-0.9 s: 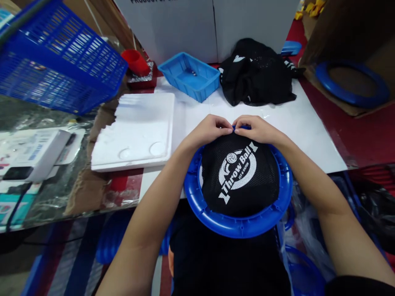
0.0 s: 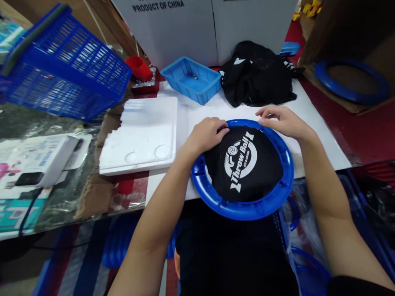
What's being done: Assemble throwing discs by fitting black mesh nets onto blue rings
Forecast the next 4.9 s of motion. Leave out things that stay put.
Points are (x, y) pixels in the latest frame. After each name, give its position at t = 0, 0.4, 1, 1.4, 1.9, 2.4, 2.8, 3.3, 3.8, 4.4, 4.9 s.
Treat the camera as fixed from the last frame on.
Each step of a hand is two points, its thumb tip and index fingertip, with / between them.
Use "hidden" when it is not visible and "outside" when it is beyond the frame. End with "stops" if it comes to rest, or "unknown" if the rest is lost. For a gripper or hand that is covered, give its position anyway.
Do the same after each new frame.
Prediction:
blue plastic ring with pegs: (242, 169) (249, 151) (239, 173) (239, 174) (240, 173) (238, 172) (238, 171) (238, 172) (240, 174) (241, 184) (241, 185)
black Throw Ball mesh net: (242, 163) (248, 147) (238, 167) (238, 167) (238, 167) (236, 166) (236, 165) (236, 165) (238, 168) (240, 176) (239, 177)
left hand: (228, 130)/(228, 131) (221, 143)/(206, 153) (232, 142)/(227, 141) (224, 131)/(223, 133) (222, 129)/(221, 131) (221, 127)/(219, 129) (219, 126)/(219, 128) (221, 128)/(221, 130) (233, 146)/(235, 137) (229, 137)/(227, 138) (228, 136)/(226, 138)
right hand: (258, 122)/(263, 124) (255, 136)/(253, 124) (250, 142)/(252, 138) (252, 139)/(250, 137) (254, 130)/(259, 132) (254, 129)/(258, 132) (255, 130)/(258, 132) (254, 130)/(257, 132) (246, 143)/(237, 136) (245, 135)/(248, 136) (245, 135)/(248, 136)

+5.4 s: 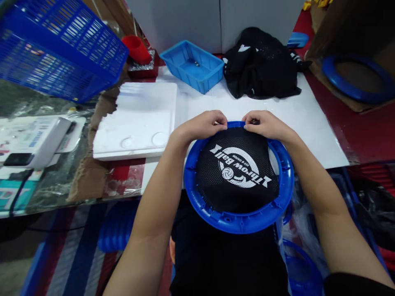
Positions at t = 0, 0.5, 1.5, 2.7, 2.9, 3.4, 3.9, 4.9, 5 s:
blue plastic ring with pegs: (239, 177) (242, 179) (240, 179) (238, 166) (252, 149) (244, 156) (243, 160) stops
black Throw Ball mesh net: (238, 169) (240, 171) (237, 170) (238, 160) (250, 146) (243, 153) stops
left hand: (225, 128)/(225, 130) (229, 128)/(228, 132) (234, 127)/(233, 130) (228, 126)/(225, 122) (219, 130)/(206, 131) (233, 133)/(234, 125) (224, 124)/(224, 123) (225, 116)/(224, 112) (224, 115)/(224, 113)
right hand: (244, 129)/(246, 129) (237, 128)/(238, 129) (238, 125)/(238, 127) (255, 115)/(254, 115) (263, 124)/(264, 123) (250, 138)/(252, 127) (253, 127)/(255, 125) (257, 115)/(261, 119) (256, 115)/(261, 119)

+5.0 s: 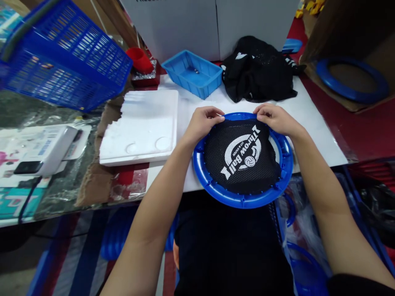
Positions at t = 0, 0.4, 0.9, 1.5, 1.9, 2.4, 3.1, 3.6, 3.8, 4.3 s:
blue plastic ring with pegs: (243, 160) (242, 161) (242, 162) (243, 170) (243, 169) (241, 170) (242, 172) (243, 172) (243, 172) (241, 169)
black Throw Ball mesh net: (242, 155) (242, 156) (241, 157) (242, 164) (242, 163) (241, 164) (241, 166) (242, 166) (242, 166) (240, 163)
left hand: (225, 119)/(224, 117) (224, 120)/(224, 118) (230, 124)/(230, 122) (231, 126)/(229, 128) (232, 122)/(232, 124) (231, 124)/(230, 126) (232, 123)/(231, 126) (240, 126)/(239, 128) (238, 124)/(239, 126) (232, 128)/(234, 127)
right hand: (255, 118)/(260, 122) (255, 119)/(258, 123) (248, 125)/(244, 126) (247, 126)/(249, 126) (248, 123)/(249, 126) (249, 125)/(250, 130) (249, 124)/(250, 125) (244, 128)/(243, 130) (243, 126)/(244, 128) (250, 117)/(250, 116)

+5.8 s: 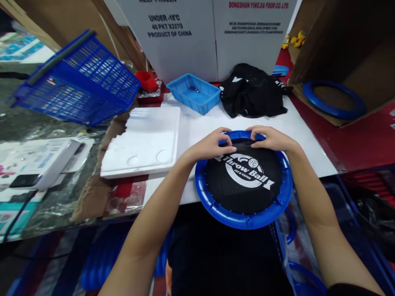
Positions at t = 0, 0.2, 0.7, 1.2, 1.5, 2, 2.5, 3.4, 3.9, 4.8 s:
blue plastic ring with pegs: (244, 180) (244, 180) (244, 185) (240, 183) (240, 183) (240, 181) (240, 180) (239, 181) (236, 181) (238, 184)
black Throw Ball mesh net: (244, 173) (244, 173) (243, 178) (240, 175) (240, 175) (240, 173) (240, 173) (239, 174) (236, 173) (238, 177)
left hand: (237, 151)/(231, 150) (239, 159)/(236, 145) (229, 147)/(225, 149) (229, 140)/(227, 141) (229, 139)/(224, 140) (227, 139)/(225, 140) (225, 140)/(222, 139) (221, 140)/(225, 141) (220, 138)/(223, 139) (231, 152)/(229, 148)
right hand: (250, 147)/(253, 143) (251, 148)/(252, 145) (253, 149)/(255, 148) (251, 139)/(255, 141) (250, 138)/(253, 141) (251, 139)/(253, 141) (251, 139)/(252, 141) (250, 140)/(251, 141) (249, 140)/(251, 142) (242, 152)/(238, 149)

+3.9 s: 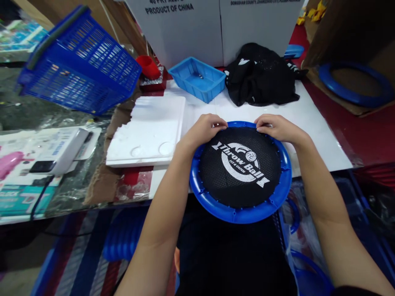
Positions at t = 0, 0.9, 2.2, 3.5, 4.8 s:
blue plastic ring with pegs: (241, 172) (243, 175) (244, 179) (243, 180) (240, 181)
black Throw Ball mesh net: (241, 164) (243, 169) stops
left hand: (225, 127)/(228, 129) (236, 142)/(234, 138) (231, 132)/(226, 135) (233, 129)/(236, 130) (252, 166)/(255, 139)
right hand: (256, 130)/(258, 132) (247, 142)/(244, 139) (247, 130)/(245, 132) (241, 131)/(239, 133) (319, 98)/(328, 87)

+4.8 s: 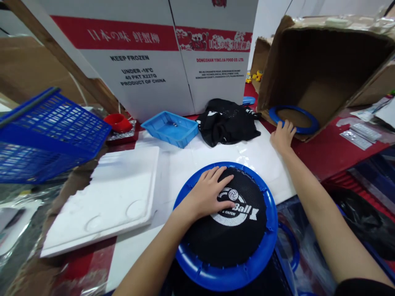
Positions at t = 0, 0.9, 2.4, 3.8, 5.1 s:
blue plastic ring with pegs: (225, 225) (219, 205) (234, 217) (252, 235) (255, 240)
black Throw Ball mesh net: (227, 213) (219, 197) (231, 206) (242, 210) (248, 215)
smooth blue plastic ring: (294, 119) (288, 123) outside hidden outside
left hand: (234, 206)/(233, 176) (230, 288)/(250, 280) (227, 288)/(227, 235) outside/(262, 254) outside/(283, 269)
right hand: (275, 132)/(279, 123) (272, 126)/(274, 125) (262, 242)/(229, 218) outside outside

